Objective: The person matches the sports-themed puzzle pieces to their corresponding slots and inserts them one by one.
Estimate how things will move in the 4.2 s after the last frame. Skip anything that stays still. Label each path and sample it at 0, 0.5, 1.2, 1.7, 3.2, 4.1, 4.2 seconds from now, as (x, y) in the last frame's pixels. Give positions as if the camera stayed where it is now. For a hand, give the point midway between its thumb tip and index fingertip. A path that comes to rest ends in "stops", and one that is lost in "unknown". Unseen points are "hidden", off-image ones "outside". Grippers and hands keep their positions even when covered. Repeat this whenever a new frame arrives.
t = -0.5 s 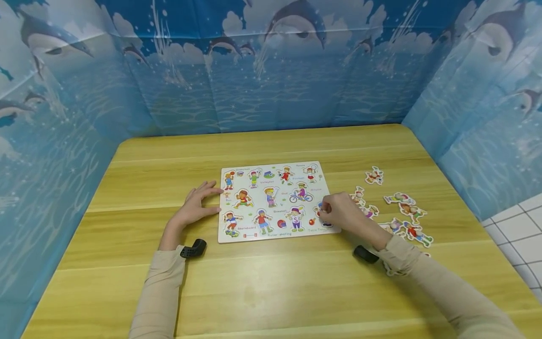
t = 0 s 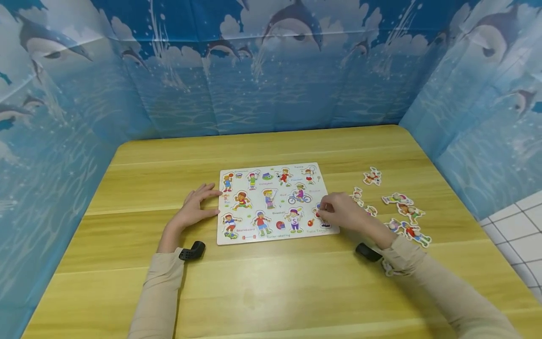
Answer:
tennis girl puzzle piece: (356, 195) (356, 195) (356, 195) (353, 198) (345, 192) (334, 185) (333, 184)
right hand: (329, 213) (347, 203) (365, 197) (364, 198) (359, 194) (344, 190) (343, 189)

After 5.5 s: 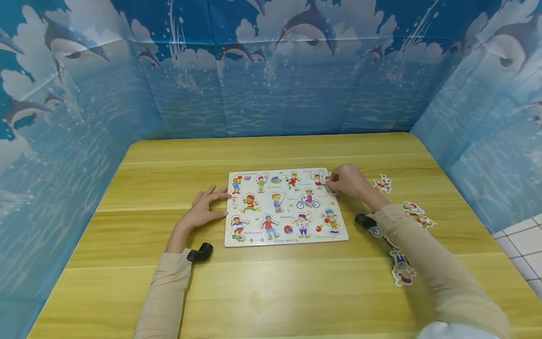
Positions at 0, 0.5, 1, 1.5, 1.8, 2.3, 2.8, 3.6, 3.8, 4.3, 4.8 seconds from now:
tennis girl puzzle piece: (329, 183) (319, 178) stops
right hand: (338, 185) (331, 182) (328, 181) (326, 181) (326, 179) (331, 179) (345, 184) (372, 201) (375, 207) (379, 220) (379, 222)

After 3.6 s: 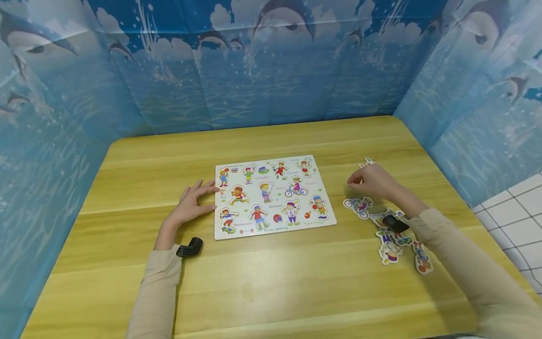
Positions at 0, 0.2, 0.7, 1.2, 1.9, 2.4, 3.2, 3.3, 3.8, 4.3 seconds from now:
cyclist puzzle piece: (358, 206) (358, 206) (358, 208) (358, 208) (357, 202) (350, 196) (333, 192) (331, 191) (321, 189) (308, 189)
right hand: (357, 186) (360, 192) (365, 204) (365, 207) (366, 200) (358, 194) (341, 189) (339, 188) (328, 187) (316, 188)

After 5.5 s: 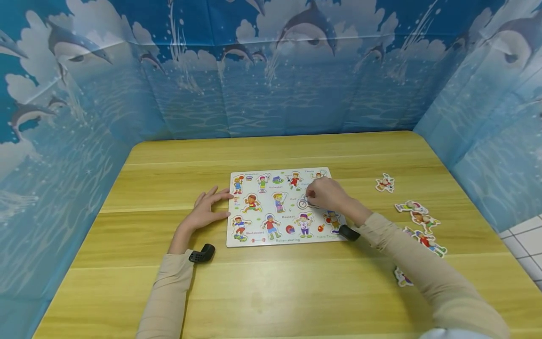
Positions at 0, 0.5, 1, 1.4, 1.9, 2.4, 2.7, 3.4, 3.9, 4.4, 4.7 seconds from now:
right hand: (316, 199) (315, 200) (315, 199) (328, 192) (347, 188) (366, 187) (376, 187) (389, 184) stops

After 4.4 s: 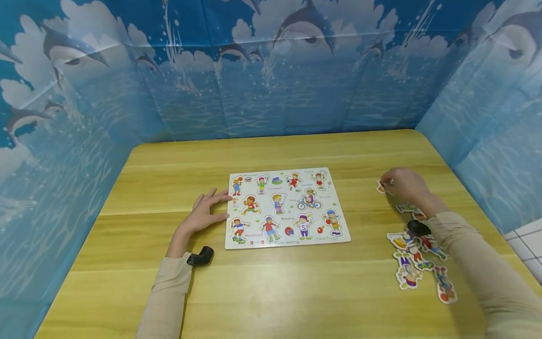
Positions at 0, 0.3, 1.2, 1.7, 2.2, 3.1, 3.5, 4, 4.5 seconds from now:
soccer player puzzle piece: (385, 186) (381, 188) (360, 186) (336, 184) (323, 181) (294, 184) stops
right hand: (391, 185) (389, 186) (368, 183) (346, 183) (333, 180) (306, 181) (301, 181) stops

